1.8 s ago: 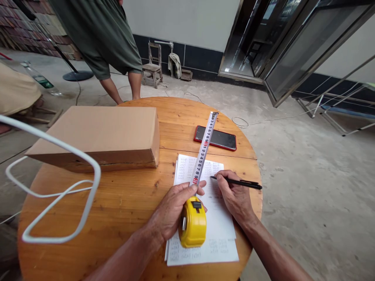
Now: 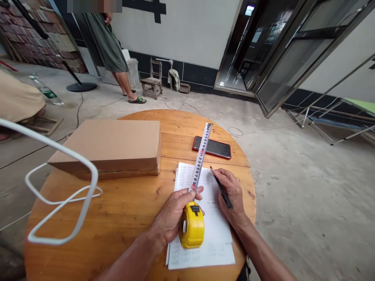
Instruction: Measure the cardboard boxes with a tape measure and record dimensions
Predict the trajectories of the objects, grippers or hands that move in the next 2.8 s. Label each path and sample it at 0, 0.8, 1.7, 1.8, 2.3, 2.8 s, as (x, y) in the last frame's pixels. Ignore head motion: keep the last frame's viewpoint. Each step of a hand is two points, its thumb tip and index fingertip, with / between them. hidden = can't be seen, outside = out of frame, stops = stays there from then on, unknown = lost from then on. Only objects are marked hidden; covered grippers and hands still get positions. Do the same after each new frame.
yellow tape measure: (192, 226) (192, 229) (181, 228) (178, 226) (181, 220) (155, 238)
black pen: (221, 188) (211, 192) (210, 195) stops
left hand: (198, 190)/(200, 199) (198, 192)/(200, 202) (193, 191)/(197, 199) (190, 190)/(194, 198) (190, 189)/(198, 190) (174, 191)/(174, 208)
right hand: (222, 190)/(211, 172) (217, 182)/(209, 176) (228, 182)/(221, 184) (227, 182)/(219, 182) (222, 182)/(214, 179) (221, 183)/(213, 179)

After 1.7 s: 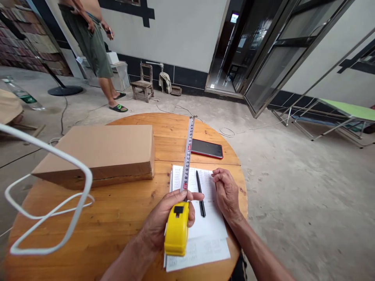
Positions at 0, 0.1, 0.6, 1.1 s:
yellow tape measure: (177, 228) (175, 227) (177, 221) (152, 240)
left hand: (187, 192)/(192, 199) (185, 190)/(189, 198) (184, 190)/(193, 190) (169, 193)/(169, 209)
right hand: (220, 181)/(214, 183) (220, 181)/(213, 181) (215, 181)/(208, 179) (215, 182)/(207, 178)

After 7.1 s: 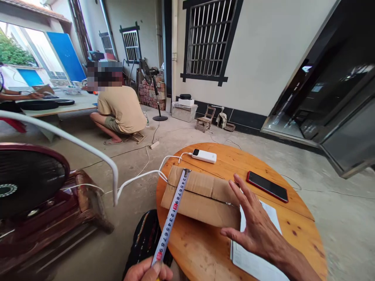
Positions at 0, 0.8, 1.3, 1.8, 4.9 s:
yellow tape measure: hidden (119, 239) (133, 197) (136, 194) hidden
black pen: hidden (278, 229) (278, 229) (278, 229) (267, 226)
brown cardboard box: (202, 197) (199, 202) (199, 204) (199, 202) (198, 168)
right hand: (224, 225)/(231, 184) (224, 238)/(248, 189) (226, 235)/(241, 192) (224, 242)/(239, 193) (282, 240)/(270, 233)

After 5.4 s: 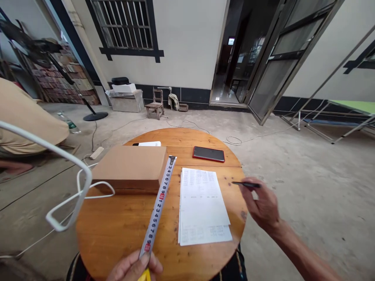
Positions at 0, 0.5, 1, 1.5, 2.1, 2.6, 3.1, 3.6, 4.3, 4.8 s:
yellow tape measure: hidden (168, 257) (197, 210) (193, 208) (194, 210) (197, 212) (197, 212) (197, 214) (196, 211) (196, 210)
black pen: (246, 184) (263, 225) (254, 211) (250, 191) (233, 182) (231, 180) (231, 183) (230, 185) (226, 183) (225, 184)
right hand: (242, 189)/(238, 185) (248, 214)/(245, 213) (239, 201)/(236, 199) (233, 182)/(230, 181) (220, 177)/(218, 179) (217, 177)/(216, 181) (218, 176)/(215, 177) (217, 179)/(215, 181) (214, 180)/(212, 183) (212, 180)/(211, 184)

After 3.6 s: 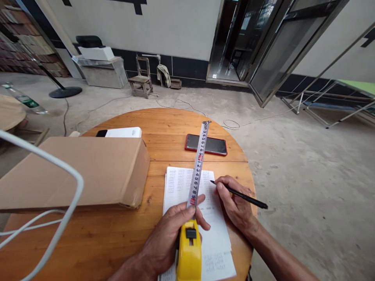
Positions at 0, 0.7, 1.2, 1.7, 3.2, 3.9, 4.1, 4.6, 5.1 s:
black pen: (239, 194) (232, 191) (230, 191) (229, 192) (232, 190) (236, 188) (235, 189) (234, 189) (233, 190)
right hand: (220, 185)/(216, 187) (215, 186)/(212, 190) (213, 186)/(210, 191) (212, 186)/(210, 192) (214, 186)/(210, 190) stops

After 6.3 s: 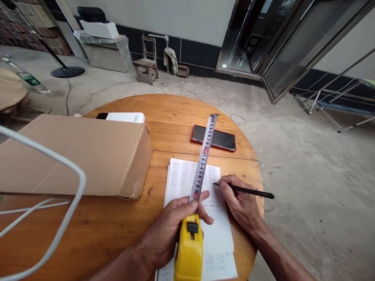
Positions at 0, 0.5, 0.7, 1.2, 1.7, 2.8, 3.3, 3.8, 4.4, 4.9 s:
yellow tape measure: (189, 247) (189, 248) (189, 248) (189, 248) (189, 248) (189, 247) (189, 247) (189, 247) (188, 249) (175, 268)
black pen: (244, 190) (245, 190) (245, 190) (245, 190) (244, 190) (249, 189) (245, 189) (245, 189) (256, 193) (219, 222)
left hand: (199, 200)/(208, 218) (198, 200)/(208, 217) (199, 199)/(208, 217) (199, 199)/(208, 217) (199, 200)/(208, 218) (199, 200)/(208, 218) (198, 200)/(208, 217) (199, 199)/(209, 217) (200, 201)/(209, 219) (195, 203)/(201, 229)
right hand: (223, 183)/(219, 187) (224, 183)/(220, 186) (224, 183)/(220, 186) (224, 182)/(220, 186) (223, 182)/(220, 186) (227, 181)/(224, 187) (224, 182)/(221, 186) (225, 182)/(221, 186) (232, 178)/(228, 176) (214, 189)/(205, 179)

